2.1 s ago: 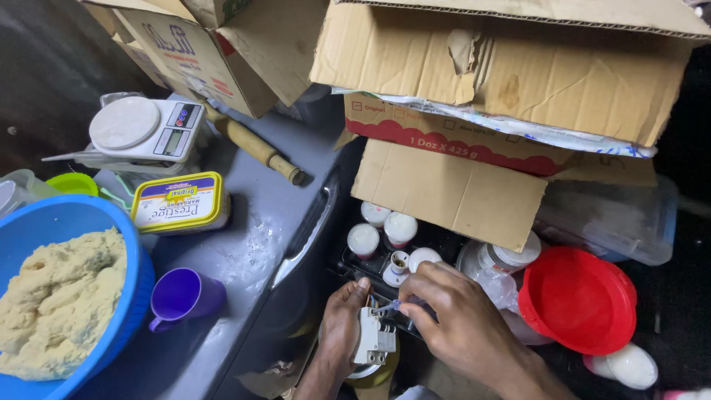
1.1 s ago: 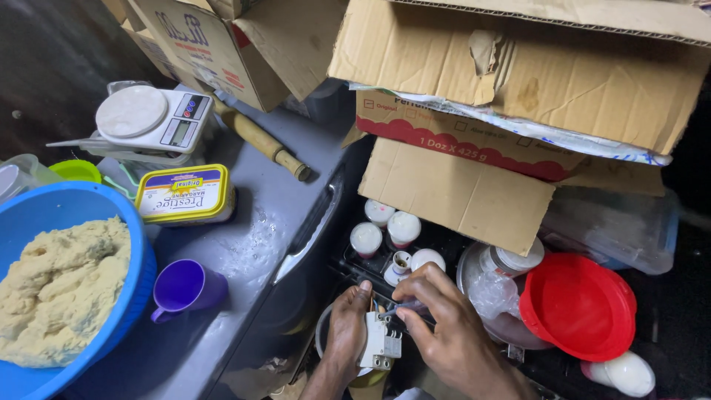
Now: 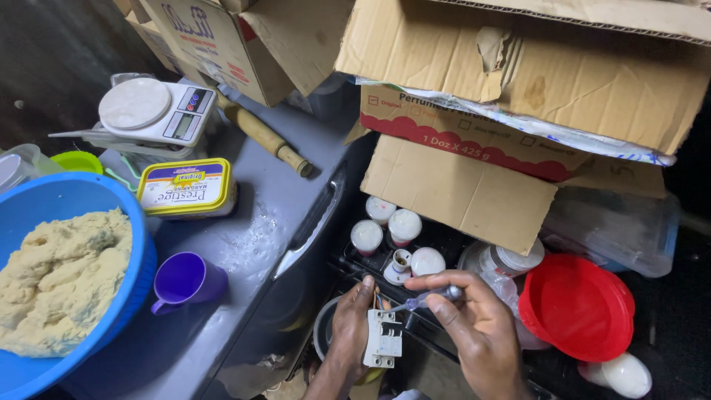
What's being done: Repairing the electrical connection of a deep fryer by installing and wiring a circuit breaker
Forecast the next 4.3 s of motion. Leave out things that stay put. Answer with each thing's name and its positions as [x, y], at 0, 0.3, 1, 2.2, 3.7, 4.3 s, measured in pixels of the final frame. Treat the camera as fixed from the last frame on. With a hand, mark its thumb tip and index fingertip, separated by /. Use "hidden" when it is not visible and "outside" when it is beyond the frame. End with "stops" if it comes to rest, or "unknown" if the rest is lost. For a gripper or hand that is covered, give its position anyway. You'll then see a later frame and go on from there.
white circuit breaker: [382, 339] [381, 338] [381, 337] [388, 340] [446, 333] [451, 339]
clear-handled tester screwdriver: [424, 300] [412, 304] [412, 304] [408, 310] [476, 332] [479, 340]
short old cable with brown wire: [375, 300] [374, 298] [373, 298] [381, 303] [349, 289] [282, 337]
left hand: [370, 278]/[380, 300] [367, 276]/[379, 297] [366, 276]/[377, 298] [376, 279]/[386, 307] [345, 271]/[354, 285] [277, 332]/[288, 349]
right hand: [432, 296]/[423, 284] [419, 300]/[404, 290] [416, 302]/[410, 292] [432, 316]/[418, 322] [453, 336]/[462, 335] [457, 345]/[461, 345]

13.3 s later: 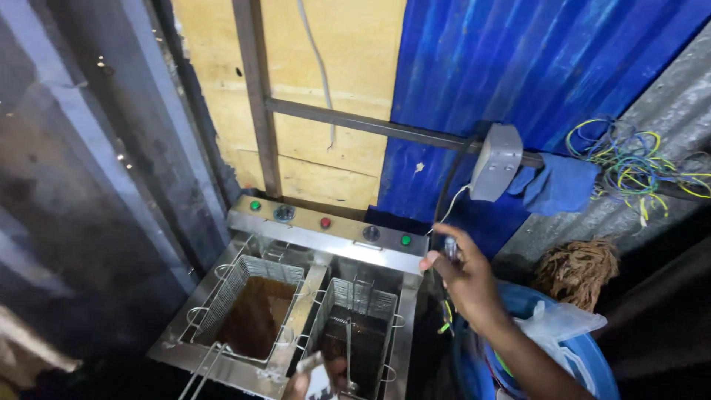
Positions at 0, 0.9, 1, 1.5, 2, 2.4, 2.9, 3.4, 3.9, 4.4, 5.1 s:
white circuit breaker: [317, 378] [356, 292] [362, 293] [398, 321] [414, 294] [380, 288] [376, 293] [383, 290] [381, 292] [356, 290] [360, 293]
clear-handled tester screwdriver: [451, 250] [432, 264] [442, 262] [465, 276] [465, 283] [444, 278] [433, 284] [433, 288] [425, 291] [408, 285] [414, 279]
black three-core power cable: [443, 198] [435, 207] [435, 206] [467, 219] [482, 208] [466, 207] [461, 206] [464, 204] [461, 205] [461, 205] [454, 203]
left hand: [305, 367]/[347, 356] [327, 290]/[340, 272] [334, 291]/[344, 274] [374, 330]/[382, 305] [390, 294]/[404, 280] [357, 284]/[371, 267] [376, 277]/[362, 279] [371, 276]/[369, 276] [368, 280]/[365, 281] [367, 282]/[343, 279] [358, 285]/[349, 275]
right hand: [430, 254]/[431, 235] [411, 279]/[407, 268] [419, 278]/[425, 264] [449, 295]/[448, 284] [454, 296]/[447, 297] [438, 288]/[426, 289] [429, 292]/[417, 294] [432, 298]/[420, 298] [429, 296]/[415, 297] [417, 293]/[400, 284] [415, 287]/[402, 286]

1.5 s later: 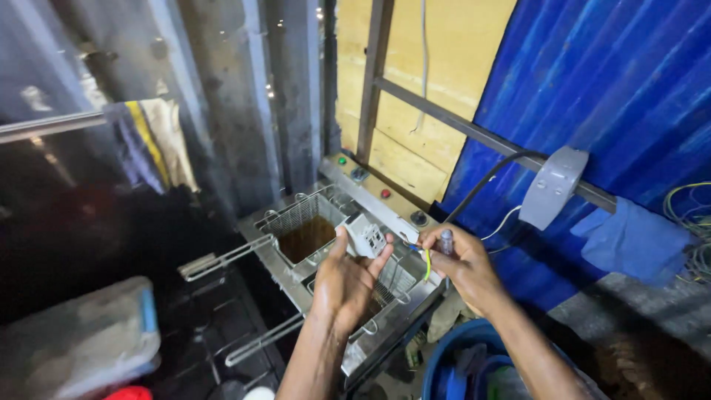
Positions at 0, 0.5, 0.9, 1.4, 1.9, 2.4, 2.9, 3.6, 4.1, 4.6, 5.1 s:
white circuit breaker: [366, 237] [390, 230] [373, 219] [367, 220] [375, 223] [375, 226] [357, 215] [361, 220] [352, 220] [360, 224] [358, 220]
clear-handled tester screwdriver: [447, 246] [444, 252] [429, 239] [417, 240] [416, 243] [409, 242] [401, 235] [408, 232] [403, 232] [398, 237] [399, 238]
black three-core power cable: [469, 198] [487, 194] [473, 188] [469, 185] [472, 184] [470, 185] [473, 188] [468, 184] [468, 181] [466, 183] [462, 180]
left hand: [341, 226]/[362, 223] [370, 217]/[390, 218] [356, 204]/[376, 203] [370, 205]/[365, 209] [369, 206]/[371, 209] [367, 209]/[369, 214] [365, 210]/[355, 206] [360, 211]/[362, 207] [356, 215]/[349, 209] [354, 212]/[359, 215] [361, 213]/[360, 209]
right hand: [426, 255]/[428, 244] [430, 258]/[421, 253] [420, 246]/[408, 239] [412, 244]/[400, 241] [411, 250]/[401, 244] [410, 248]/[398, 242] [404, 244]/[395, 231] [405, 238]/[396, 234] [402, 238]/[392, 234] [400, 243]/[394, 238] [403, 242]/[393, 242]

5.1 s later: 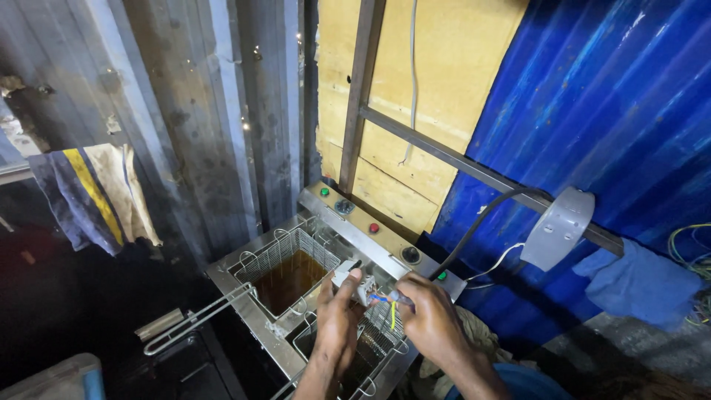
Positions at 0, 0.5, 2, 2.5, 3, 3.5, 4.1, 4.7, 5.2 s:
white circuit breaker: [353, 279] [348, 273] [367, 277] [368, 276] [358, 268] [364, 266] [374, 265] [379, 262] [383, 262]
clear-handled tester screwdriver: [401, 299] [398, 292] [401, 290] [391, 294] [383, 286] [392, 284] [418, 268] stops
black three-core power cable: [469, 233] [467, 234] [467, 231] [470, 228] [473, 230] [473, 228] [474, 220] stops
left hand: [358, 273]/[353, 264] [363, 273]/[343, 256] [355, 260]/[368, 260] [358, 257]/[373, 261] [371, 262]/[356, 247] [377, 262]/[365, 249] [371, 259]/[368, 259] [394, 279]/[370, 249] [392, 274]/[370, 254]
right hand: [406, 303]/[396, 305] [406, 298]/[393, 292] [393, 293]/[383, 276] [406, 302]/[394, 289] [399, 295]/[398, 286] [412, 296]/[405, 288] [412, 273]/[410, 276] [409, 271]/[406, 277] [406, 269]/[400, 271]

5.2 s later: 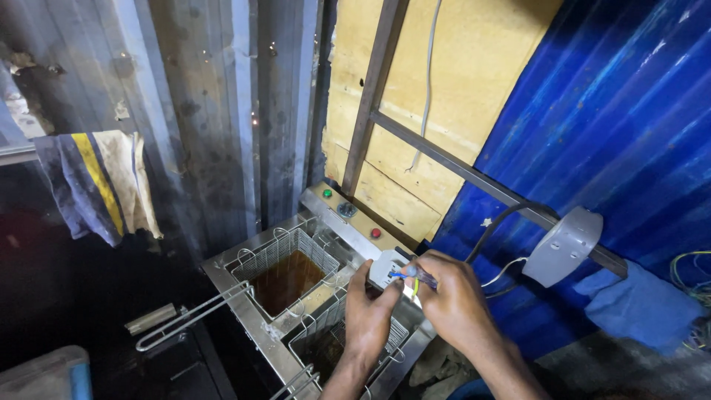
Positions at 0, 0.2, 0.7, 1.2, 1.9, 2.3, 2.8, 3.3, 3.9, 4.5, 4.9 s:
white circuit breaker: [387, 269] [388, 269] [392, 272] [398, 272] [400, 261] stops
clear-handled tester screwdriver: [421, 276] [421, 275] [421, 269] [424, 275] [443, 281] [449, 283] [443, 282] [440, 282] [433, 272] [437, 272] [436, 281]
left hand: [397, 282]/[373, 260] [399, 283]/[370, 262] [394, 277]/[376, 260] [395, 278]/[387, 255] [402, 280]/[385, 248] [405, 282]/[382, 245] [403, 283]/[380, 245] [407, 279]/[383, 247] [409, 279]/[384, 238] [409, 280]/[395, 246] [409, 282]/[397, 249]
right hand: [413, 278]/[406, 279] [416, 277]/[420, 290] [411, 273]/[418, 286] [423, 280]/[432, 289] [422, 278]/[422, 275] [423, 279]/[423, 276] [426, 281]/[421, 277] [416, 277]/[416, 270] [421, 275]/[417, 273] [418, 274]/[417, 272] [423, 283]/[418, 281]

